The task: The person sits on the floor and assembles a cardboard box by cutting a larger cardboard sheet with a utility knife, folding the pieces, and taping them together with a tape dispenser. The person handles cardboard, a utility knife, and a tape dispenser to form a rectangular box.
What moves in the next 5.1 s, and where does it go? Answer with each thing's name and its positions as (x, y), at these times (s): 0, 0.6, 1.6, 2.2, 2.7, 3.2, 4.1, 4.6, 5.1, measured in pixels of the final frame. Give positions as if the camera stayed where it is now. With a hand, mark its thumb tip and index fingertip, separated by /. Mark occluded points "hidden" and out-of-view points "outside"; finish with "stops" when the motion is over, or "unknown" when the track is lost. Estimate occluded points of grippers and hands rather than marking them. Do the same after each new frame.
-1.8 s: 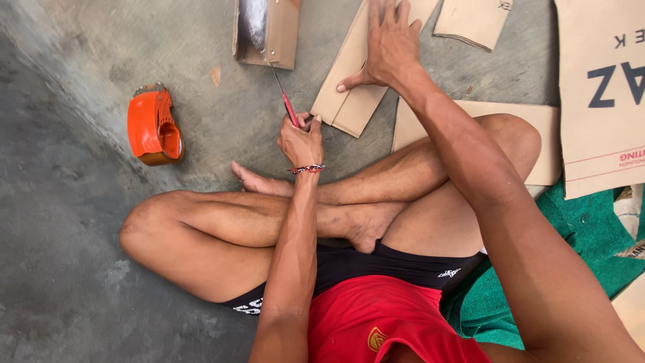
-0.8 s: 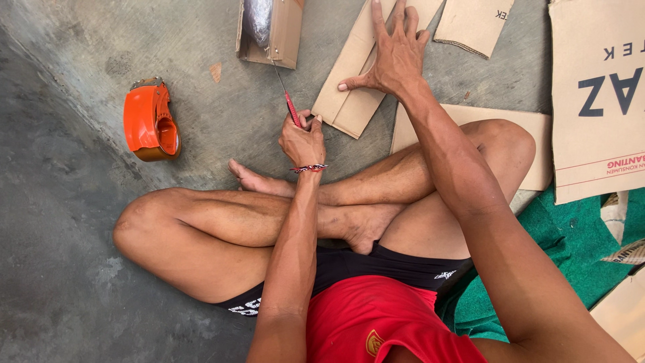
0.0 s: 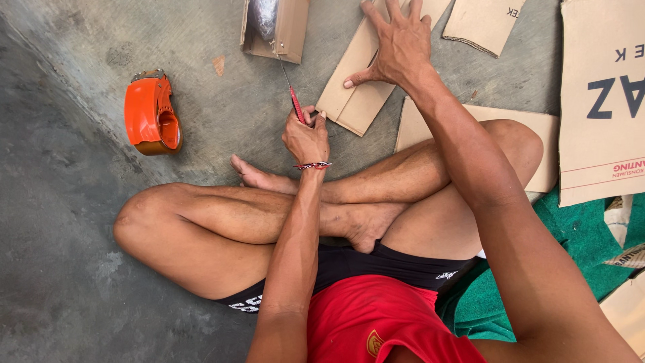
red utility knife: (294, 98) (294, 99) (294, 101) (319, 143) (330, 135) (335, 136) outside outside (350, 76)
folded cardboard piece: (369, 55) (369, 55) (369, 55) (366, 64) (367, 64) (367, 64) (416, 28) (420, 29) (391, 44)
left hand: (322, 115)/(312, 111) (321, 116)/(312, 110) (322, 113)/(312, 110) (319, 151)/(312, 147) (330, 142)/(322, 141) (332, 144)/(326, 142) outside outside (371, 89)/(348, 77)
right hand: (348, 94)/(366, 2) (348, 91)/outside (348, 90)/outside (346, 91)/(380, 11) unknown

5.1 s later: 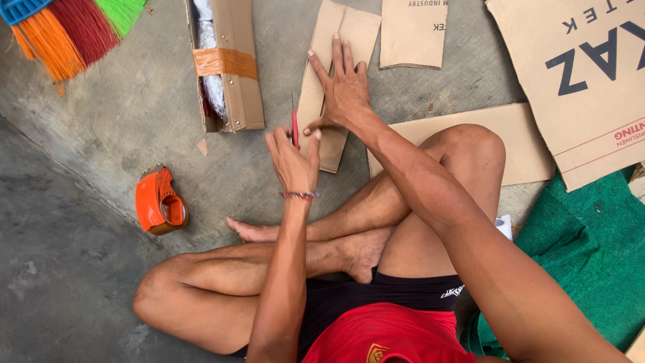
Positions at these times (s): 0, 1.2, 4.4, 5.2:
red utility knife: (294, 125) (282, 180) (282, 169) (316, 44)
folded cardboard piece: (335, 83) (339, 92) (322, 94) (342, 77)
left hand: (317, 130)/(293, 126) (312, 172)/(304, 182) (309, 161)/(303, 169) (315, 53)/(315, 63)
right hand: (314, 132)/(314, 50) (375, 33)/(385, 28) (333, 95)/(345, 29) (336, 110)/(357, 22)

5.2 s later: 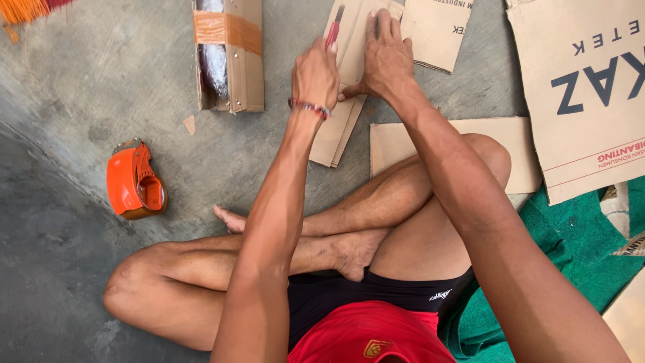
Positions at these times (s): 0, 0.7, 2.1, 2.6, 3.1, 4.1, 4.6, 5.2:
red utility knife: (334, 32) (361, 5) (327, 95) (312, 138) (304, 165) (326, 135) (256, 127) (285, 129)
folded cardboard piece: (353, 71) (357, 82) (342, 83) (333, 92) (335, 87) (340, 75) (339, 81) (335, 88)
narrow cardboard strip: hidden hidden hidden hidden hidden hidden (224, 138) (204, 230)
left hand: (332, 42)/(329, 52) (366, 4)/(352, 16) (321, 106)/(315, 109) (308, 149)/(302, 153) (300, 177)/(294, 179) (344, 159)/(319, 143) (282, 143)/(259, 142) (307, 133)/(292, 136)
right hand: (342, 105)/(376, 14) (349, 95)/(376, 13) (337, 104)/(370, 33) (336, 103)/(367, 54) unknown

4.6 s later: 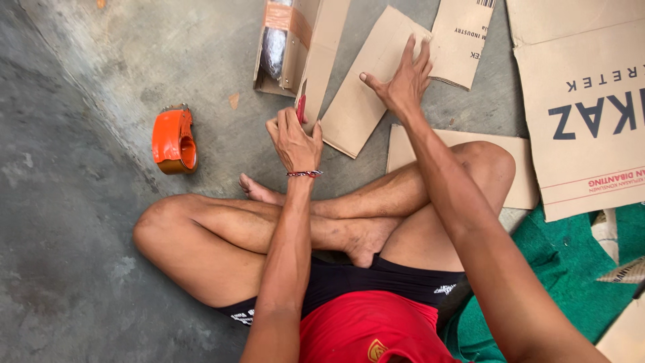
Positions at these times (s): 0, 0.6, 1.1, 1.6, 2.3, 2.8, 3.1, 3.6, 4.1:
red utility knife: (301, 107) (328, 108) (309, 106) (309, 109) (354, 105) (317, 93) (293, 99) (343, 120) (400, 92)
folded cardboard piece: (373, 86) (376, 82) (378, 91) (384, 88) (382, 116) (372, 102) (378, 91) (389, 67) (388, 62)
narrow cardboard strip: (324, 55) (324, 94) stops
left hand: (319, 126)/(302, 119) (347, 114)/(332, 117) (338, 111)/(328, 119) (337, 111)/(328, 117) (346, 113)/(366, 120) (324, 100)/(327, 91) (288, 106)/(312, 93) (335, 124)/(358, 139) (389, 107)/(383, 128)
right hand: (360, 78)/(417, 31) (404, 62)/(416, 27) (402, 108)/(381, 111) (413, 105)/(394, 115) (407, 115)/(387, 128) (402, 102)/(403, 79) (420, 75)/(412, 55) (423, 62)/(428, 54) (426, 59)/(433, 51)

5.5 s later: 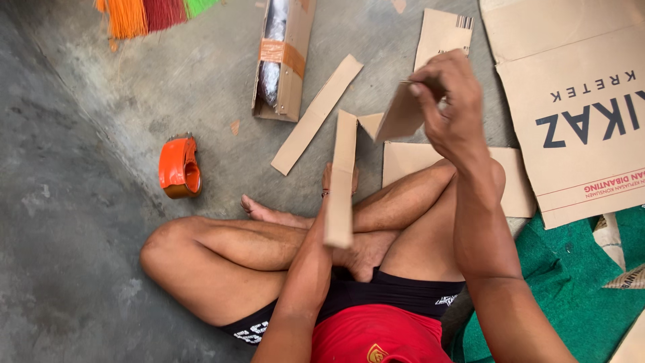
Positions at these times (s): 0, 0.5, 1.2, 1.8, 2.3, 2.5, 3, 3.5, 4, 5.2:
red utility knife: hidden (345, 166) (262, 65) (287, 121) (236, 122) (234, 148) stops
long taped cardboard box: (284, 52) (284, 52) (291, 9) (319, 58) (313, 77) (306, 78) (310, 86) (312, 84) (309, 95) (312, 99)
folded cardboard piece: (403, 111) (551, 84) (493, 134) stops
narrow cardboard strip: (316, 115) (316, 115) (317, 117) (402, 95) (340, 91) (322, 95) (318, 97) (319, 95) (317, 103) (316, 106)
left hand: (353, 155)/(347, 163) (342, 170)/(330, 170) (297, 94)/(256, 78) (305, 151)/(276, 129) (268, 135)/(246, 127) (319, 169)/(289, 142) (323, 173)/(299, 148) (327, 173)/(305, 150) (327, 175)/(305, 153) (320, 190)/(302, 151)
right hand: (413, 82)/(417, 82) (562, 97)/(593, 85) (314, 135)/(308, 96) (430, 89)/(427, 72) (332, 122)/(334, 114) (315, 116)/(320, 116) (324, 119)/(331, 116) (325, 121)/(331, 112) (327, 121)/(332, 113) (332, 184)/(339, 139)

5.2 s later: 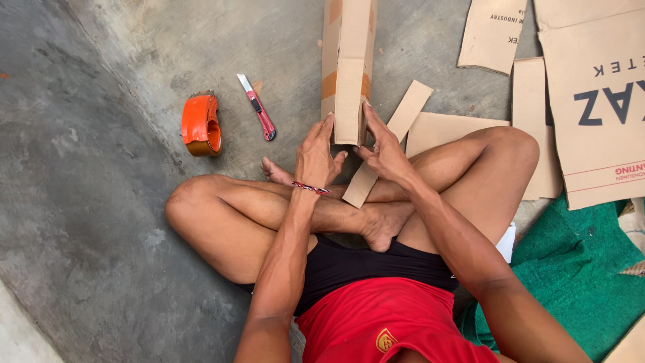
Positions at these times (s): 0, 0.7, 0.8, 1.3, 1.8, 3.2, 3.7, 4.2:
orange tape dispenser: (202, 124) (202, 124) (202, 124) (202, 124) (202, 124) (208, 106) (206, 125) (244, 120)
long taped cardboard box: (345, 55) (347, 45) (343, 45) (349, 38) (355, 40) stops
narrow cardboard strip: (352, 61) (369, 48) (371, 46) (376, 41) (380, 44) (376, 40) stops
narrow cardboard strip: (396, 131) (396, 131) (396, 131) (396, 131) (396, 131) (396, 131) (433, 144) (610, 130)
left hand: (344, 155)/(330, 113) (386, 143)/(363, 104) (392, 143)/(372, 102) (388, 144)/(377, 103) (393, 144)/(378, 102) (225, 95)/(185, 85) (206, 105)/(190, 132) (259, 147)/(237, 138)
right hand: (356, 150)/(367, 103) (396, 109)/(389, 75) (393, 108)/(399, 74) (383, 129)/(418, 72) (385, 127)/(409, 84) (394, 151)/(398, 121) (391, 190)/(383, 177) (614, 220)/(633, 197)

